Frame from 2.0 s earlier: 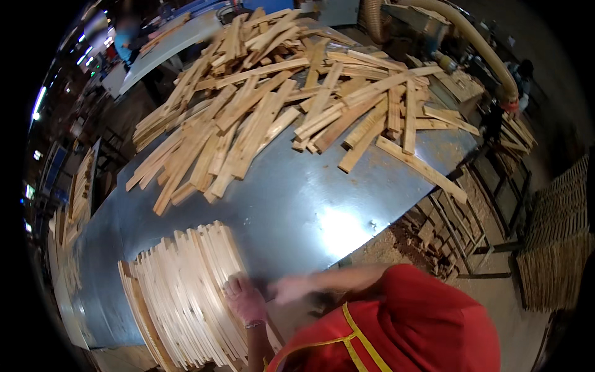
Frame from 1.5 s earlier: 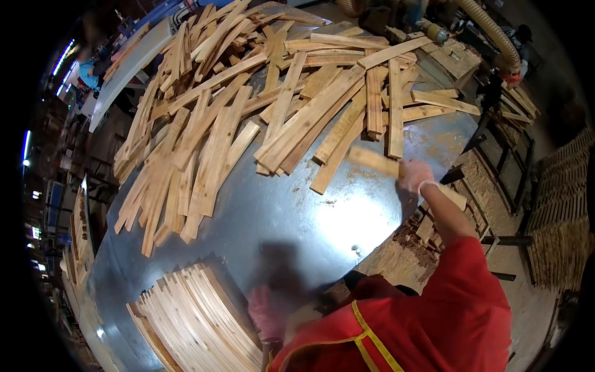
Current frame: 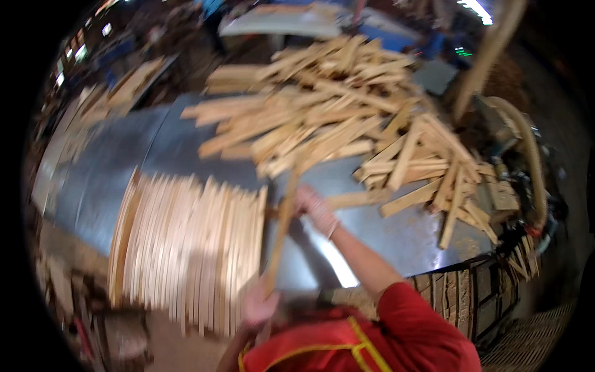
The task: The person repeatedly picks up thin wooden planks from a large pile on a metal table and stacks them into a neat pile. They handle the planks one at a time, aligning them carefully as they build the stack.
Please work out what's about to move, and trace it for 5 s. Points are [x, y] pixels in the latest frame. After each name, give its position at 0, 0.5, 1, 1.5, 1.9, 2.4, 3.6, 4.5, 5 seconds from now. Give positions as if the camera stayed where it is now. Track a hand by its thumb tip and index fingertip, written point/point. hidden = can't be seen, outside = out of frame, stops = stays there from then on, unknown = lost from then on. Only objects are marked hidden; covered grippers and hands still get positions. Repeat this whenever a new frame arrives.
yellowish wooden plank: [284, 223] [201, 241] [214, 248] [214, 248] [214, 248] [214, 248] [214, 248] [214, 248] [201, 249]
thin wooden plank: [335, 201] [324, 207] [337, 225] [259, 254] [263, 250] [263, 250] hidden hidden hidden
small bunch of wooden planks: hidden hidden hidden [403, 168] [404, 171] [392, 196] [280, 230] [279, 251] [279, 251]
thin wooden plank: hidden hidden hidden hidden hidden hidden [387, 181] [342, 207] [292, 266]
left hand: [278, 292]/[272, 273] [215, 285]/[201, 273] [257, 289]/[246, 270] [261, 293]/[251, 270] [254, 289]/[247, 264] [269, 281]/[260, 255] [289, 289]/[268, 264] [284, 286]/[273, 270] [207, 297]/[193, 290]
right hand: [301, 191]/[304, 185] [327, 214]/[326, 200] [326, 227]/[330, 234] [282, 256]/[285, 254] [402, 175]/[411, 185] [386, 220]/[387, 213] [293, 272]/[287, 262] [331, 204]/[331, 192] [304, 249]/[309, 234]

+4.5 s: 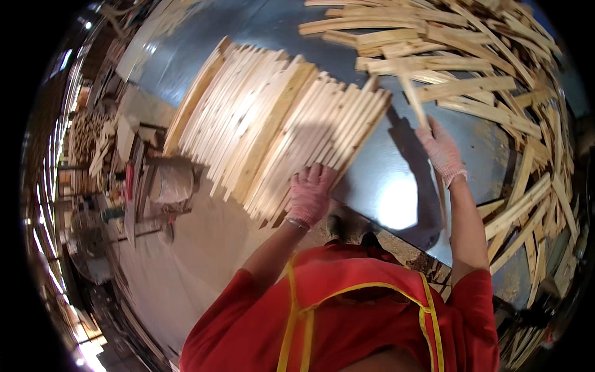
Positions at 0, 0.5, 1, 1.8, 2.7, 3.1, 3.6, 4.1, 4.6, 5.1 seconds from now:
yellowish wooden plank: [270, 130] [263, 120] [219, 119] stops
thin wooden plank: [428, 139] [347, 174] [347, 174] [347, 174] hidden hidden hidden hidden hidden hidden
thin wooden plank: hidden hidden [502, 195] [419, 174] [350, 165] [350, 165] [350, 165] hidden hidden hidden
thin wooden plank: hidden hidden hidden hidden [510, 206] [437, 156] [404, 163] [362, 171] [362, 171] hidden
thin wooden plank: hidden hidden hidden hidden [506, 199] [506, 199] [446, 198] [375, 175] [364, 186] [395, 172]
left hand: [327, 191]/[325, 168] [250, 169]/[240, 158] [232, 191]/[216, 184] [229, 192]/[240, 194] [263, 185]/[255, 167] [379, 207]/[379, 176] [372, 233]/[369, 205] [278, 227]/[267, 212] [252, 210]/[260, 213] [272, 222]/[277, 232]
right hand: [417, 130]/[426, 119] [367, 163]/[382, 151] [493, 214]/[515, 206] [420, 177]/[421, 174] [504, 183]/[523, 190] [460, 201]/[476, 186] [440, 198]/[445, 189] [385, 169]/[392, 164] [384, 153]/[380, 153] [414, 148]/[398, 146]

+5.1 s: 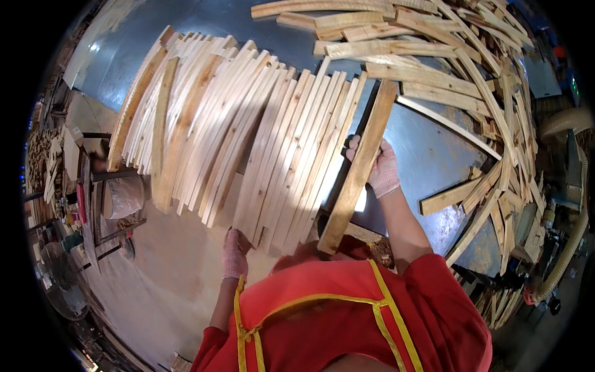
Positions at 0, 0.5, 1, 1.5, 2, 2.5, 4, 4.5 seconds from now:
bundle of aligned planks: [296, 158] [310, 162] [319, 153] [381, 63] [320, 166] [312, 150] [300, 156] [307, 152]
thin wooden plank: hidden hidden hidden hidden hidden hidden [296, 157] [254, 107]
left hand: [232, 229]/[239, 239] [265, 242]/[262, 234] [295, 151]/[276, 144] [298, 104]/[262, 67] [242, 164]/[248, 134] [233, 189]/[236, 180] [312, 156]/[300, 133] [249, 115]/[259, 109]
right hand: [379, 138]/[360, 135] [352, 137]/[367, 134] [341, 137]/[352, 125] [406, 97]/[438, 75] [340, 196]/[354, 175] [330, 186]/[339, 168] [345, 91]/[349, 64] [338, 139]/[341, 131]

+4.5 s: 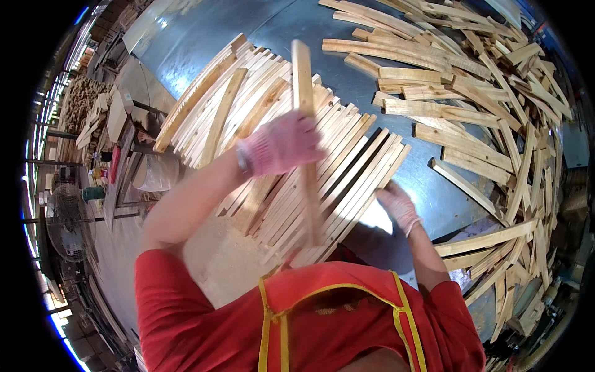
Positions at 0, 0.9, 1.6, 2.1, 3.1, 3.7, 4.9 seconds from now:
bundle of aligned planks: [344, 191] [331, 197] [309, 151] hidden hidden hidden hidden
thin wooden plank: [307, 139] [310, 150] [274, 151] [274, 151] hidden hidden hidden
row of stacked planks: [270, 149] [270, 149] [239, 119] [220, 94] stops
left hand: [305, 154]/[314, 150] [298, 151]/[296, 147] [181, 103]/[167, 90] [171, 98]/[166, 97] [277, 177]/[290, 159] [310, 202]/[324, 191] [433, 208]/[436, 183]
right hand: [376, 189]/[379, 182] [352, 205]/[372, 190] [310, 183]/[325, 184] [247, 137]/[261, 146] unknown

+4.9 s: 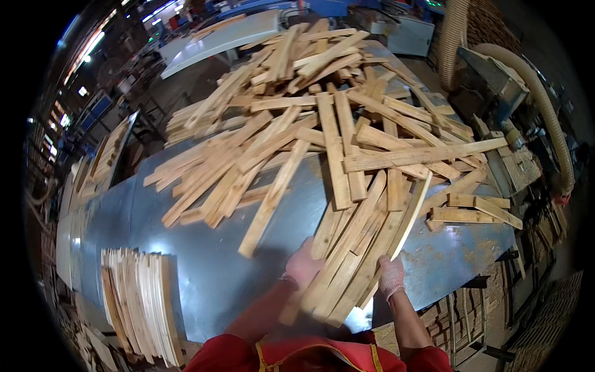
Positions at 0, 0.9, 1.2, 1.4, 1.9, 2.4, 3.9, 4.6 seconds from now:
bunch of loose planks: [353, 251] [281, 268] [287, 267] [275, 289] [208, 300] [208, 300] [227, 285] [232, 303]
thin wooden plank: hidden [227, 295] [227, 297] [238, 319] [205, 327] [174, 306] hidden hidden
yellowish wooden plank: hidden [310, 279] [307, 279] [294, 301] [243, 302] [251, 309] hidden hidden
thin wooden plank: hidden hidden hidden hidden hidden hidden [230, 275] [195, 304]
left hand: [322, 259]/[309, 239] [178, 311]/[164, 298] [248, 287]/[237, 270] [255, 319]/[240, 297] [205, 312]/[199, 302] [182, 288]/[169, 276] [241, 309]/[224, 293] [206, 344]/[201, 337]
right hand: [384, 256]/[385, 254] [308, 277]/[310, 275] [300, 282]/[305, 274] [287, 308]/[290, 299] [235, 315]/[242, 315] [259, 303]/[268, 308] [237, 320]/[241, 310] [253, 312]/[254, 303]

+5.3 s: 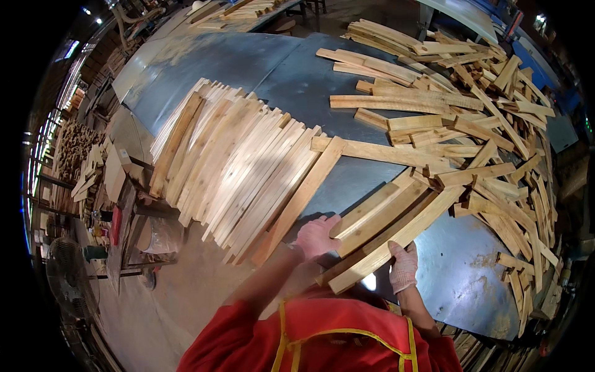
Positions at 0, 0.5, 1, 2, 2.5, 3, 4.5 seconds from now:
bunch of loose planks: [386, 226] [345, 226] [326, 221] hidden hidden hidden hidden
thin wooden plank: hidden hidden [297, 187] [272, 162] [262, 165] [268, 176] [243, 176]
thin wooden plank: hidden hidden hidden [391, 148] [284, 196] [284, 196] hidden
thin wooden plank: hidden hidden hidden [382, 241] [382, 241] [377, 246] [315, 200]
left hand: [339, 244]/[337, 215] [322, 234]/[321, 216] [281, 215]/[282, 200] [258, 212]/[256, 214] [257, 214]/[262, 203] [251, 216]/[248, 201] [296, 257]/[295, 232]
right hand: [392, 243]/[399, 233] [341, 235]/[355, 229] [321, 226]/[333, 228] [403, 145]/[398, 156] [310, 210]/[323, 200] [396, 239]/[412, 230] [325, 219]/[329, 211]

